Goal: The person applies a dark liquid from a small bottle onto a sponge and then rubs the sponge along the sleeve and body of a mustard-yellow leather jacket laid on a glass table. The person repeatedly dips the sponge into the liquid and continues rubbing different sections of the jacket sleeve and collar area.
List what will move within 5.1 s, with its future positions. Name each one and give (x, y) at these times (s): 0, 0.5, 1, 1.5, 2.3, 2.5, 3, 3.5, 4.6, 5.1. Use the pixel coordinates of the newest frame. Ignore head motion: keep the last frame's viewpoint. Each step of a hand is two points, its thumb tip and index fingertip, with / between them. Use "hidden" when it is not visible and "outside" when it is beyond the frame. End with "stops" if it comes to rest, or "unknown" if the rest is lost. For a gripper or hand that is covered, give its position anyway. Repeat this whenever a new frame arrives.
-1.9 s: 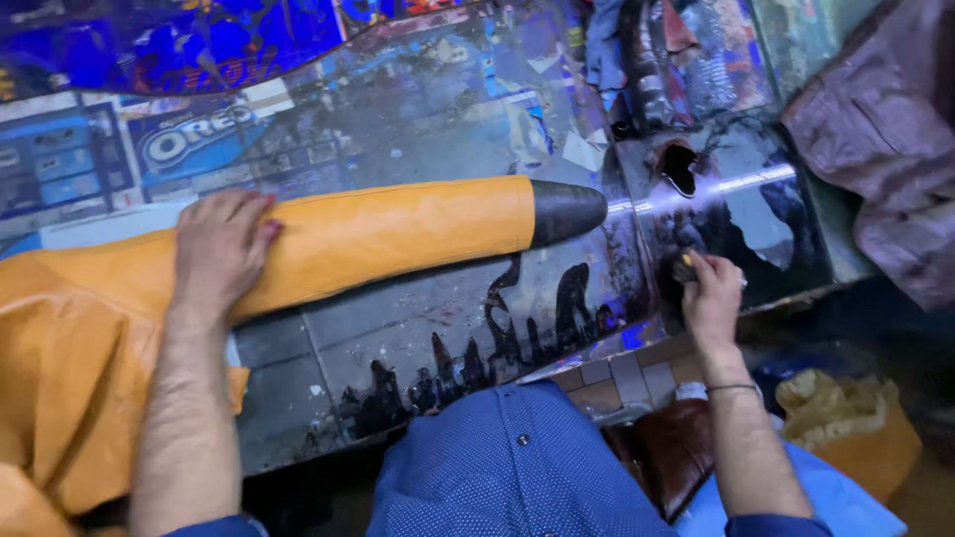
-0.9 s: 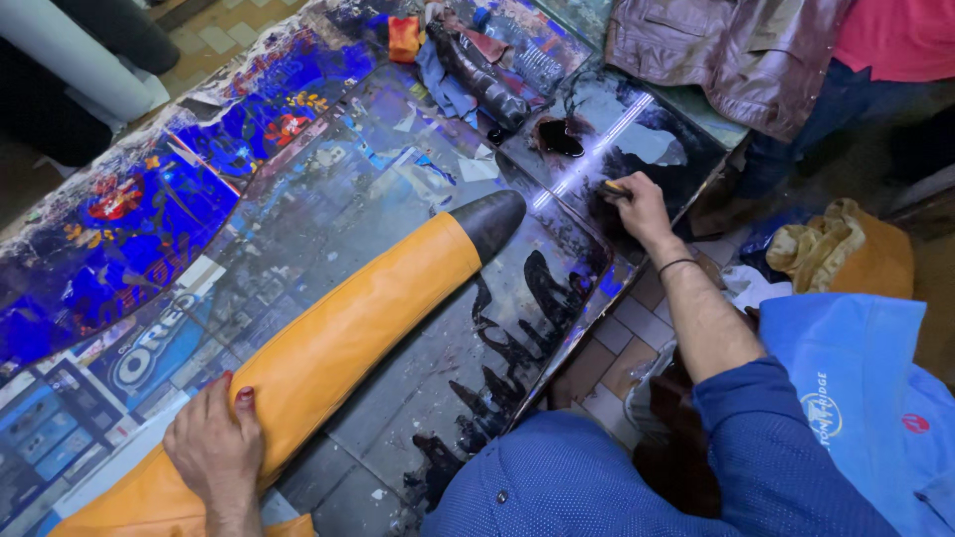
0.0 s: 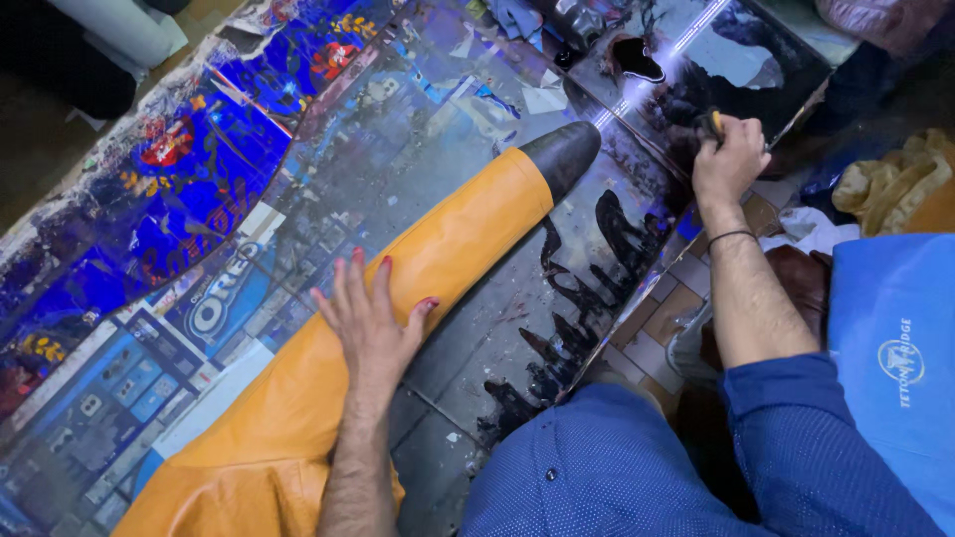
mustard-yellow leather jacket: (306, 388) (330, 358) (348, 356) (350, 361) (299, 415) (306, 421) (306, 426) (299, 425) (263, 453) (262, 465)
dark-stained yellow sponge: (713, 127) (592, 217) (589, 198) (552, 164) (552, 185) (534, 204) (562, 192) (521, 249) (546, 228) (513, 217)
left hand: (433, 305)/(386, 261) (478, 273)/(436, 214) (490, 283)/(446, 222) (497, 290)/(455, 229) (431, 343)/(373, 281) (446, 351)/(386, 295) (451, 356)/(389, 304) (429, 377)/(381, 319) (387, 377)/(334, 325) (386, 363)/(332, 318)
right hand: (707, 117)/(715, 102) (580, 217)/(594, 204) (575, 196)/(588, 184) (544, 167)/(552, 150) (552, 190)/(556, 171) (537, 199)/(542, 175) (542, 211)/(543, 196) (533, 248)/(535, 233) (531, 253)/(534, 232) (522, 224)/(518, 206)

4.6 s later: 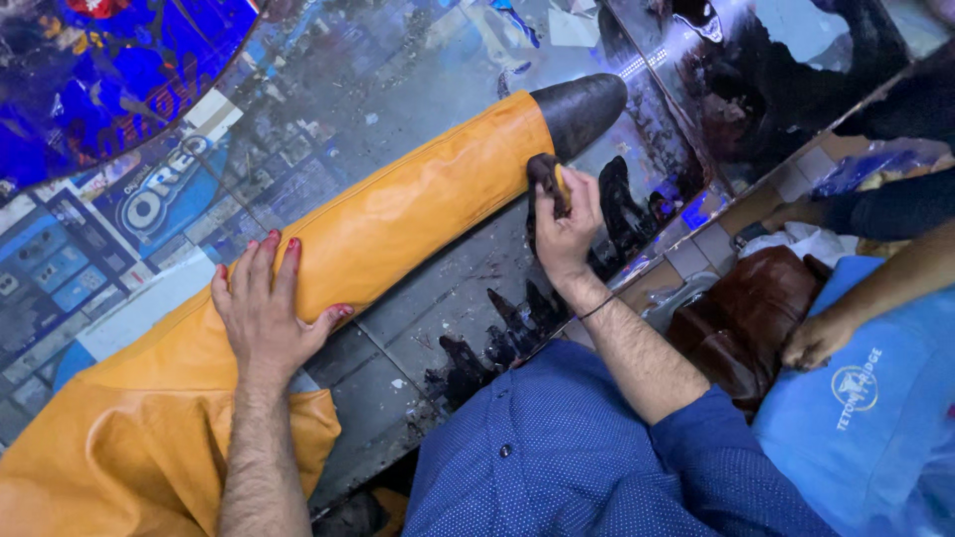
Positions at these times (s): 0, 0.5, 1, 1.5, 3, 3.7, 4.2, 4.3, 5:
mustard-yellow leather jacket: (201, 365) (200, 377) (152, 385) (162, 391) (211, 410) (183, 411) (230, 384) (221, 378) (204, 372)
dark-stained yellow sponge: (548, 182) (515, 163) (474, 219) (424, 266) (535, 157) (483, 203) (469, 176) (474, 182) (410, 227)
left hand: (348, 309)/(296, 244) (348, 294)/(295, 236) (317, 319)/(268, 240) (328, 323)/(274, 246) (356, 346)/(306, 302) (332, 344)/(283, 290) (383, 331)/(340, 266) (377, 333)/(329, 265) (366, 332)/(310, 263)
right hand: (526, 207)/(534, 185) (523, 174)/(523, 152) (500, 208)/(499, 192) (447, 259)/(442, 243) (520, 168)/(519, 149) (479, 228)/(478, 202) (472, 188)/(472, 166) (468, 209)/(465, 187) (447, 222)/(435, 197)

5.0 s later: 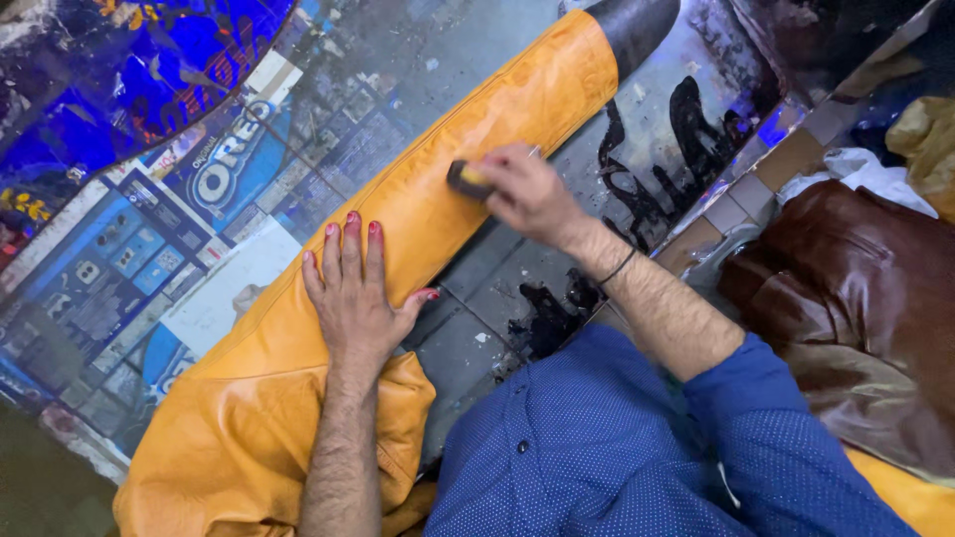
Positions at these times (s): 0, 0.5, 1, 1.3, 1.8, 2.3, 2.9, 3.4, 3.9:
mustard-yellow leather jacket: (284, 343) (283, 342) (368, 246) (368, 244) (383, 242) (376, 242) (267, 386) (239, 429) (229, 416)
dark-stained yellow sponge: (470, 179) (554, 142) (813, 27) outside (803, 19) (785, 8) outside (765, 17) (493, 257)
left hand: (432, 295)/(374, 224) (411, 296)/(355, 237) (405, 294)/(348, 249) (405, 296)/(348, 258) (400, 297)/(346, 260) (407, 284)/(349, 251) (387, 278)/(335, 225) (356, 336)/(279, 274) (368, 354)/(278, 282)
right hand: (506, 170)/(494, 142) (567, 151)/(571, 129) (813, 22)/outside outside (820, 18)/outside outside outside (777, 10)/outside (507, 265)/(495, 244)

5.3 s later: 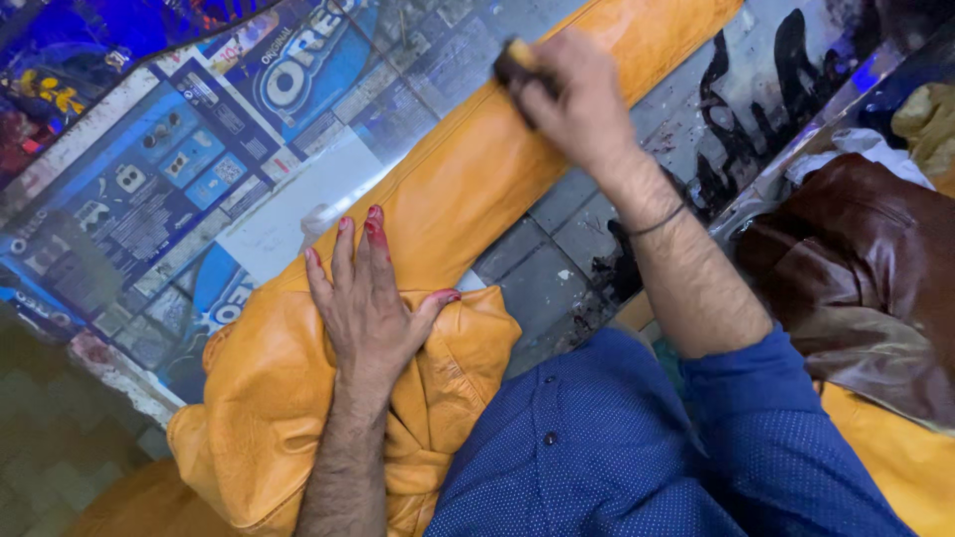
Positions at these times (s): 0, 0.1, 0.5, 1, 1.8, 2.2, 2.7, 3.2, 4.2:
mustard-yellow leather jacket: (313, 343) (312, 341) (306, 333) (372, 332) (315, 360) (316, 361) (291, 376) (286, 391) (277, 413)
dark-stained yellow sponge: (519, 70) (510, 78) (488, 255) (595, 109) (539, 145) (545, 108) (498, 139) (397, 275) (355, 252)
left hand: (456, 299)/(374, 215) (454, 300)/(370, 215) (445, 290)/(371, 214) (425, 277)/(351, 203) (464, 303)/(386, 246) (464, 304)/(385, 246) (431, 309)/(348, 260) (419, 314)/(305, 275) (413, 333)/(266, 347)
right hand: (510, 91)/(512, 53) (503, 116)/(499, 65) (515, 250)/(502, 229) (578, 124)/(593, 99) (538, 149)/(544, 118) (553, 116)/(559, 83) (487, 173)/(481, 139) (429, 257)/(409, 220) (374, 274)/(349, 253)

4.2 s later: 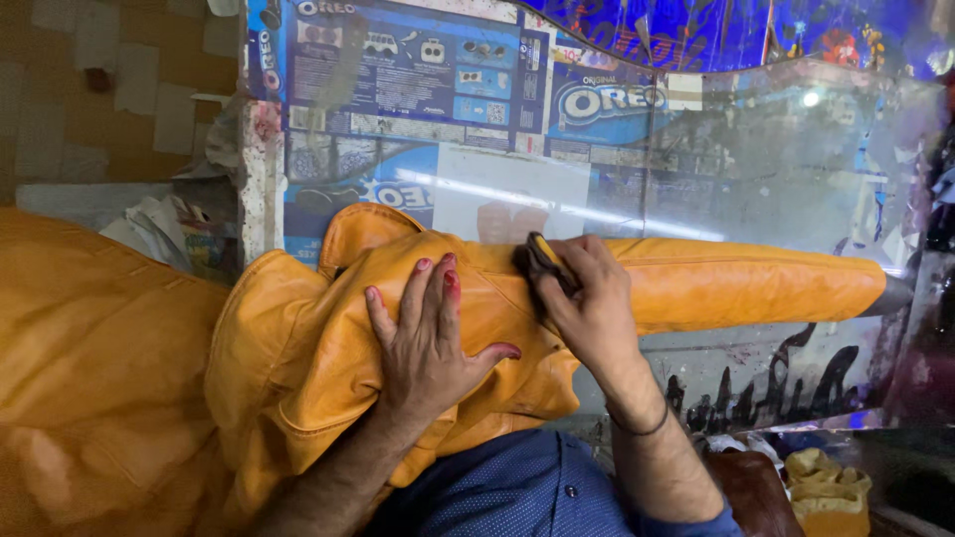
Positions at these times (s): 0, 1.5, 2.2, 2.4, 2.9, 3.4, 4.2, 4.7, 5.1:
mustard-yellow leather jacket: (380, 321) (482, 311) (460, 318) (464, 318) (470, 310) (436, 311) (433, 301) stops
dark-stained yellow sponge: (543, 264) (673, 274) (655, 282) (535, 307) (560, 294) (555, 321) (559, 327) (567, 301) (528, 283)
left hand: (516, 351)/(448, 274) (514, 321)/(499, 238) (500, 339)/(468, 240) (499, 337)/(460, 232) (495, 324)/(453, 228) (553, 344)/(522, 296) (513, 340)/(520, 323) (514, 342)/(518, 329) (513, 344)/(513, 336)
right hand: (540, 290)/(539, 261) (677, 276)/(694, 260) (631, 292)/(645, 277) (547, 314)/(555, 284) (571, 303)/(574, 276) (581, 325)/(597, 299) (570, 332)/(583, 318) (563, 315)/(572, 299) (553, 290)/(561, 267)

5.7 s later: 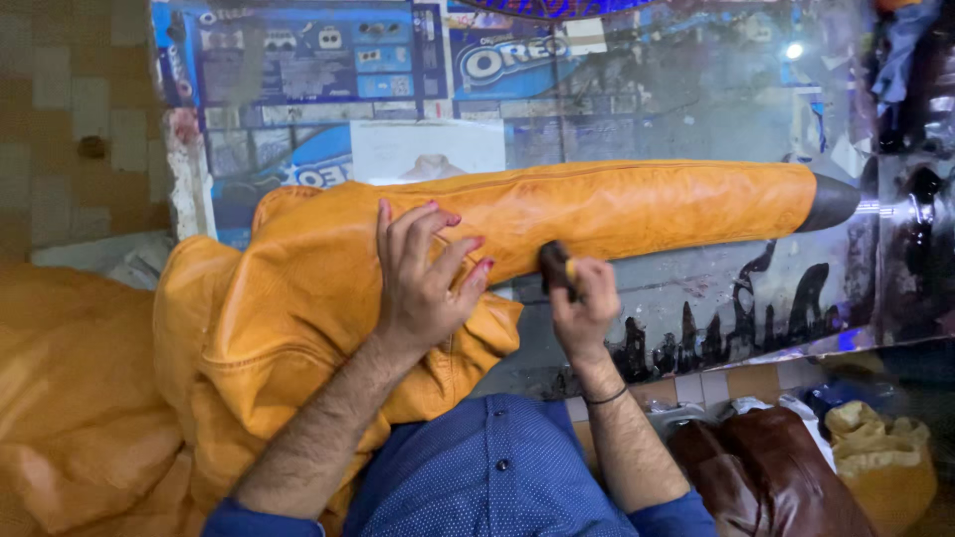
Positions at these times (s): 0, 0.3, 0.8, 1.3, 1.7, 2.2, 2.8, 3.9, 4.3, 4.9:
mustard-yellow leather jacket: (366, 276) (424, 278) (445, 263) (427, 242) (452, 222) (462, 231) (435, 251) (432, 252) (435, 247) (409, 250)
dark-stained yellow sponge: (558, 267) (599, 264) (657, 236) (707, 276) (775, 218) (802, 235) (780, 239) (753, 226) (764, 232) (770, 206)
left hand: (484, 269)/(472, 249) (542, 185)/(541, 162) (544, 204)/(537, 177) (683, 195)/(667, 166) (746, 188)/(728, 164) (693, 202)/(684, 183) (671, 230)/(667, 226) (670, 223)/(661, 213) (644, 221)/(633, 202) (649, 213)/(637, 199)
right hand: (561, 275)/(572, 259) (594, 264)/(611, 254) (671, 235)/(690, 229) (712, 268)/(727, 259) (779, 209)/(802, 201) (817, 231)/(829, 219) (770, 238)/(789, 226) (739, 220)/(755, 211) (756, 230)/(776, 217) (746, 207)/(766, 194)

